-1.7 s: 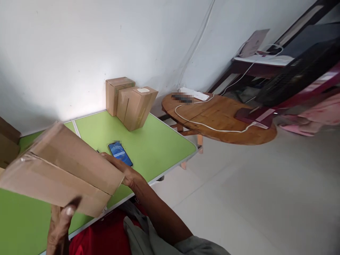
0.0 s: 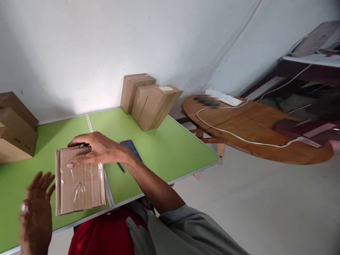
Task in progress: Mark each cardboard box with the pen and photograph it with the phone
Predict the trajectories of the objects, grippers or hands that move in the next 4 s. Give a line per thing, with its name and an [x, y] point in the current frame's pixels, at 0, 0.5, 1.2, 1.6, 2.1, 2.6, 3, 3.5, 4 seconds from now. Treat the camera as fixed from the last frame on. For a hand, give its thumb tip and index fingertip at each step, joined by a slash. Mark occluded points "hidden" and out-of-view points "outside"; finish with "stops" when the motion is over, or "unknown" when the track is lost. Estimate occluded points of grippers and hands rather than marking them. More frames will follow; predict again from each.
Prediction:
taped cardboard box with a torn corner: [80, 180] [80, 194] [78, 194] [79, 194] [83, 195] [83, 197] [84, 197] [80, 196] [79, 195]
black and silver pen: [121, 168] [121, 168] [116, 158] [114, 155] [124, 159] [113, 165] [117, 165] [110, 145] [111, 157]
right hand: [66, 170]/[68, 154] [83, 168]/[80, 154] [97, 159]/[98, 155] [118, 163]/[116, 164] [103, 160]/[98, 160] [87, 169]/[82, 167] [90, 173]/[89, 177] [109, 157]/[112, 161] [115, 164]/[118, 161]

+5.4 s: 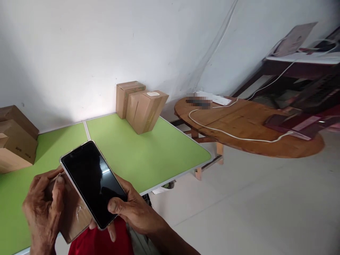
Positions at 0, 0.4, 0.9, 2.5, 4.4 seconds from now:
taped cardboard box with a torn corner: [72, 209] [76, 206] [78, 198] [13, 215] hidden
smartphone: [94, 184] [99, 184] [126, 157] [127, 160] [127, 160]
left hand: [60, 177]/[63, 173] [59, 178]/[63, 174] [59, 178]/[63, 172] [7, 237]/outside [118, 131]/[111, 128]
right hand: [103, 206]/[87, 176] [112, 195]/[92, 178] [125, 155]/[128, 161] [14, 228]/[29, 173] [144, 96]/[150, 90]

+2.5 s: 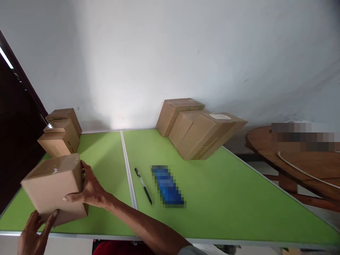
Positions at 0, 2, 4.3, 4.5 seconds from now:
taped cardboard box with a torn corner: [56, 190] hidden [83, 155] [83, 155]
long cardboard box with a white label: [210, 136] [206, 126] [155, 177] [158, 174]
left hand: [52, 207]/[45, 205] [168, 145]/[155, 140] [140, 189]/[134, 164] [135, 192]/[134, 169]
right hand: [62, 203]/[76, 161] [209, 112]/[219, 105] [163, 168]/[150, 170] [169, 167]/[153, 167]

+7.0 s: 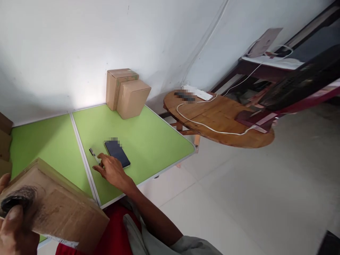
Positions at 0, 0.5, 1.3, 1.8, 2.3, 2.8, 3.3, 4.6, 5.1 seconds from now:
long cardboard box with a white label: [56, 207] [60, 205] [81, 199] [81, 199] [76, 198] [62, 199] hidden hidden hidden
black and silver pen: [96, 158] [97, 157] [96, 169] [110, 154] [109, 149] [87, 151] [95, 155] stops
smartphone: [117, 154] [117, 154] [117, 154] [117, 154] [117, 154] [117, 154] [115, 151] [74, 172] [55, 197]
left hand: [25, 198]/[7, 176] [50, 198]/[11, 173] [71, 184]/[50, 160] [71, 184]/[48, 159] [65, 187]/[46, 164] [49, 191]/[44, 169] unknown
right hand: [92, 166]/[95, 161] [99, 162]/[99, 163] [76, 174]/[74, 171] [94, 151]/[94, 154] [96, 143]/[91, 147] [87, 157]/[91, 158] [110, 156]/[119, 149] [81, 185]/[72, 158] [63, 212]/[54, 180]

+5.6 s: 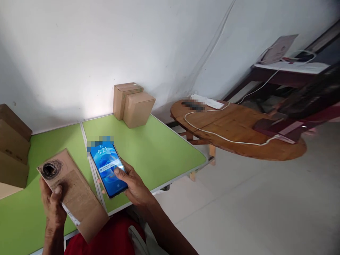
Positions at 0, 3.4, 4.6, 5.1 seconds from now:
plain cardboard box with a dark corner hole: [139, 110] [154, 100] [115, 131] [92, 140]
smartphone: [109, 169] [126, 164] stops
left hand: [59, 184]/[54, 170] [127, 104]/[122, 112] unknown
right hand: [113, 167]/[104, 161] [179, 97]/[165, 99] [107, 139]/[116, 104] [105, 142]/[102, 126]

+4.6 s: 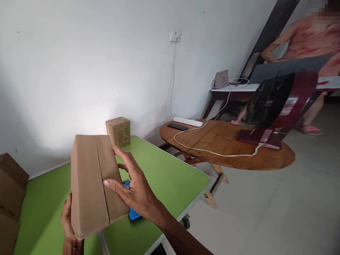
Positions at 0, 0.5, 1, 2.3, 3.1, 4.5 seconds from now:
plain cardboard box with a dark corner hole: [98, 184] [89, 185] [91, 185] [81, 211] [81, 241] [64, 236]
right hand: [104, 179]/[108, 146] [103, 181]/[100, 163] [107, 188]/[109, 159] [93, 179]/[85, 179] [74, 204]/[70, 206] [107, 201]/[108, 204]

